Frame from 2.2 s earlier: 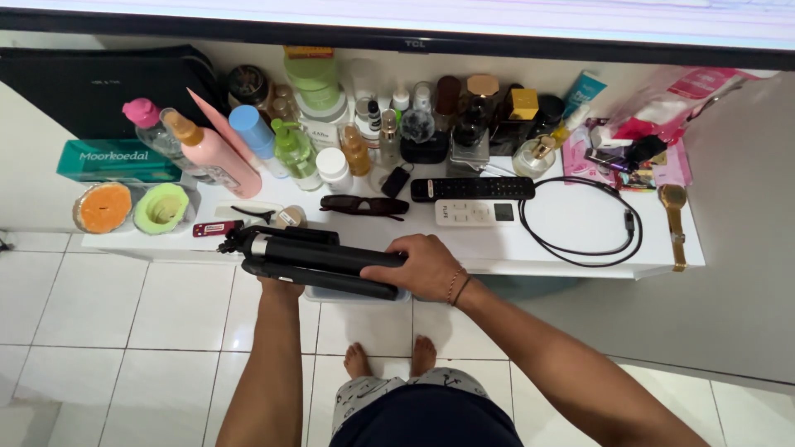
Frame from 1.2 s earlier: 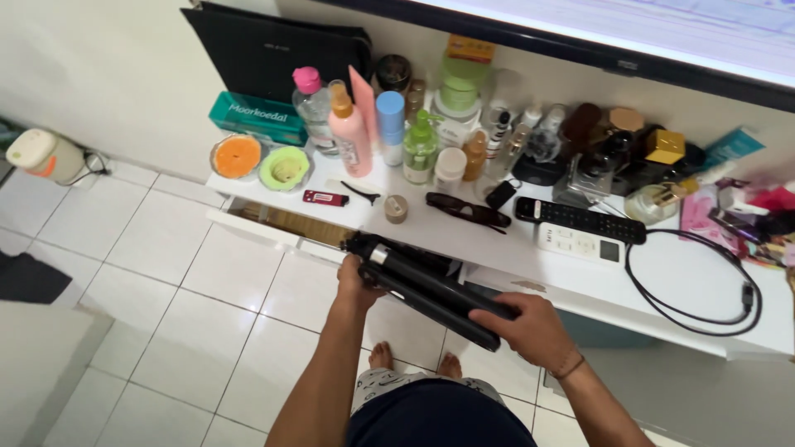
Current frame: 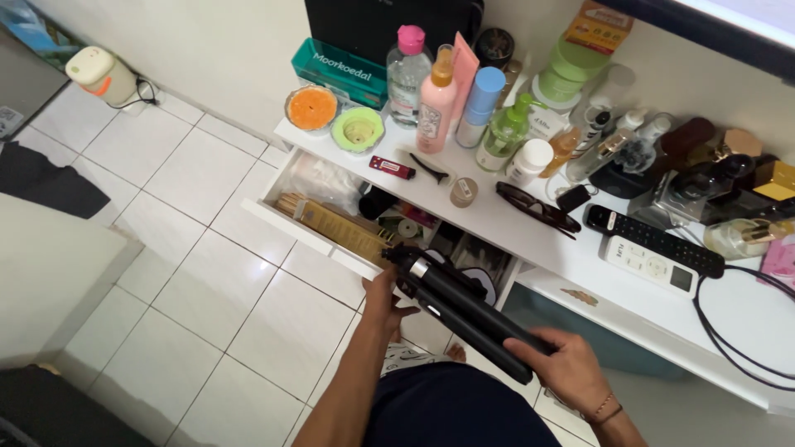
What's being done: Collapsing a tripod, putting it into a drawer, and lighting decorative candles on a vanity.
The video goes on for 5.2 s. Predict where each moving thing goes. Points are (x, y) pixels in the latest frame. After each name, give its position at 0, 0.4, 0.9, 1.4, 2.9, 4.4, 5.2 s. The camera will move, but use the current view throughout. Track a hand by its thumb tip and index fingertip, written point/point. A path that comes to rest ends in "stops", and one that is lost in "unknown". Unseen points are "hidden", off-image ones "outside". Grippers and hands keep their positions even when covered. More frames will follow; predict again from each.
black folded tripod: (462, 310) (454, 283) (443, 242) (453, 236) (432, 229) hidden hidden
white drawer: (366, 246) (371, 249) (371, 247) (370, 246) (372, 248) (385, 214) (382, 198)
red lighter: (393, 168) (393, 168) (393, 168) (393, 168) (393, 168) (393, 168) (388, 187)
left hand: (397, 270)/(395, 266) (401, 280)/(375, 277) (403, 280)/(380, 272) (402, 276)/(380, 269) (400, 277)/(375, 276) (404, 231)/(393, 215) (388, 197)/(399, 181)
right hand: (511, 344)/(519, 344) (495, 307)/(503, 320) (462, 261)/(478, 266) (497, 255)/(499, 247) (461, 257)/(458, 236) (464, 280)/(467, 259) (433, 290)/(434, 284)

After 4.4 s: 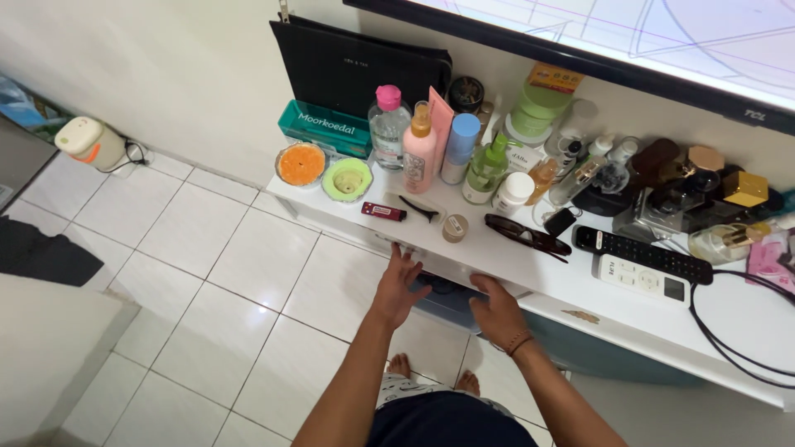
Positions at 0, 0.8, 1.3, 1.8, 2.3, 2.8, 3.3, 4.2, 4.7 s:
white drawer: (391, 248) (379, 236) stops
red lighter: (384, 212) (383, 220) (405, 275) (396, 290) (357, 228) (334, 225) (374, 218) (394, 208) (415, 228)
green candle: (347, 180) (347, 180) (347, 180) (347, 180) (347, 180) (347, 180) (347, 180) (369, 178) (383, 191)
orange candle: (301, 164) (301, 164) (301, 164) (301, 164) (301, 164) (328, 161) (340, 169) (338, 170) (327, 163)
left hand: (409, 260)/(394, 243) (390, 229)/(399, 212) (419, 261)/(414, 247) (410, 270)/(408, 264) (347, 198)/(284, 149) (364, 193)/(314, 137) (365, 199)/(330, 144) (355, 207)/(327, 145) (361, 245)/(365, 217)
right hand: (473, 300)/(472, 278) (444, 315)/(444, 307) (436, 290)/(445, 267) (410, 290)/(418, 271) (389, 233)/(387, 219) (376, 237)/(376, 225) (398, 219)/(404, 231) (408, 203)/(420, 216) (424, 220)/(440, 231)

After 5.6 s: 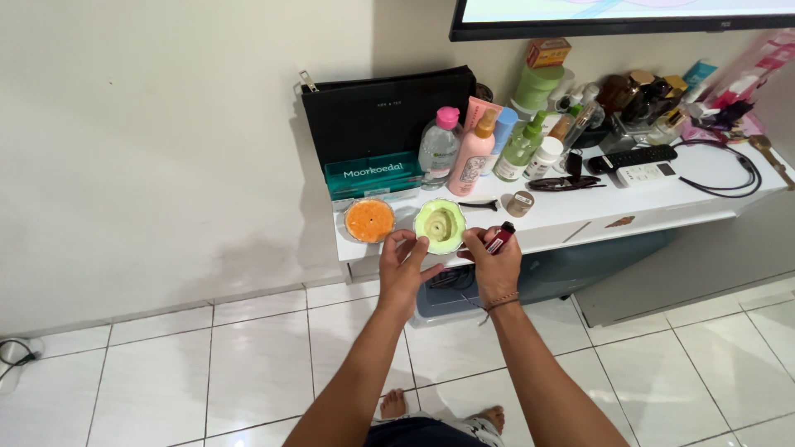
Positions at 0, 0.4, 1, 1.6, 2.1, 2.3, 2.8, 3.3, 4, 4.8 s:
red lighter: (499, 238) (506, 239) (443, 249) stops
left hand: (424, 240)/(415, 237) (429, 245)/(414, 230) (424, 242)/(408, 221) (421, 242)/(404, 212) (425, 241)/(409, 215) (426, 242)/(413, 218) stops
right hand: (469, 233)/(486, 239) (480, 231)/(490, 237) (451, 228)/(437, 252) (443, 225)/(443, 259) (442, 227)/(442, 262) (443, 227)/(445, 263) (444, 230)/(446, 262) (441, 230)/(445, 262) (442, 243)/(445, 259) (443, 232)/(437, 249)

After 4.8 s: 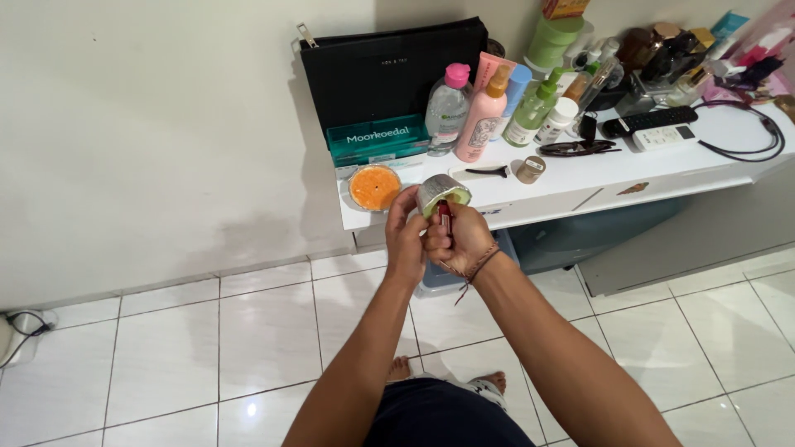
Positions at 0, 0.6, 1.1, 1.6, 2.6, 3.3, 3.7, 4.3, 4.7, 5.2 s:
red lighter: (443, 216) (445, 216) (445, 217) (458, 231) (493, 206) (489, 204) (489, 208) (482, 204) stops
left hand: (423, 217)/(419, 188) (423, 217)/(419, 188) (424, 214)/(418, 188) (425, 211)/(421, 192) (434, 215)/(411, 199) (441, 230)/(412, 202) (436, 239)/(412, 205) (422, 206)/(433, 220) (425, 206)/(434, 219) (428, 203)/(443, 217)
right hand: (449, 201)/(442, 219) (445, 206)/(441, 217) (448, 204)/(440, 218) (470, 205)/(456, 238) (466, 211)/(480, 208) (457, 210)/(476, 208) (461, 212)/(474, 209) (452, 208)/(465, 192) stops

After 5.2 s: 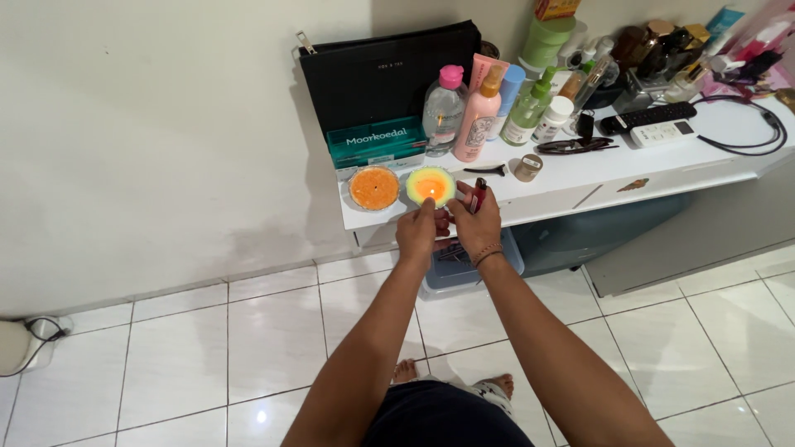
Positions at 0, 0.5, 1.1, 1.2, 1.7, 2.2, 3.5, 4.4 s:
red lighter: (477, 196) (479, 196) (474, 192) (475, 191) (481, 190) (474, 189) (430, 239) (422, 255)
left hand: (430, 200)/(444, 213) (435, 204)/(445, 212) (426, 201)/(440, 214) (426, 202)/(439, 214) (428, 204)/(441, 212) (428, 199)/(438, 212) (378, 236)/(350, 224) (398, 207)/(349, 186)
right hand: (450, 201)/(464, 192) (458, 202)/(466, 193) (448, 196)/(462, 202) (447, 196)/(461, 200) (453, 198)/(465, 199) (451, 195)/(450, 201) (436, 223)/(424, 247) (427, 233)/(412, 255)

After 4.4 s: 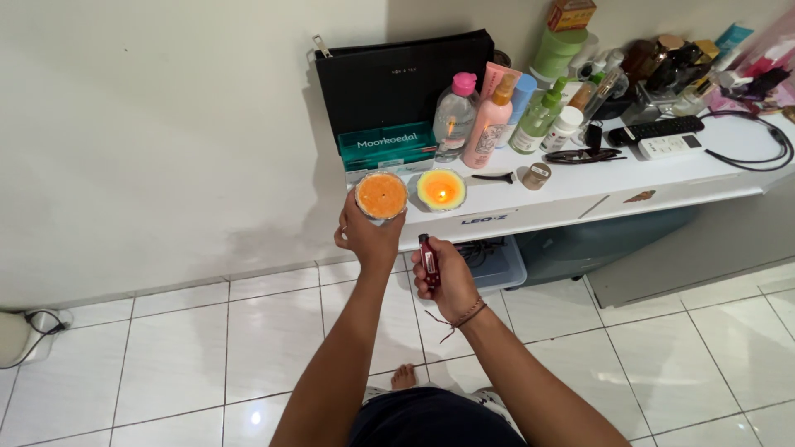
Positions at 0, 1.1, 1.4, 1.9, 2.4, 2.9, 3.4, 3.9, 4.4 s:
red lighter: (429, 261) (415, 249) (412, 244) stops
orange candle: (380, 196) (404, 215) stops
left hand: (406, 213)/(357, 190) (410, 230)/(376, 203) stops
right hand: (435, 239)/(419, 261) (417, 241)/(417, 260) (413, 239)/(413, 251) stops

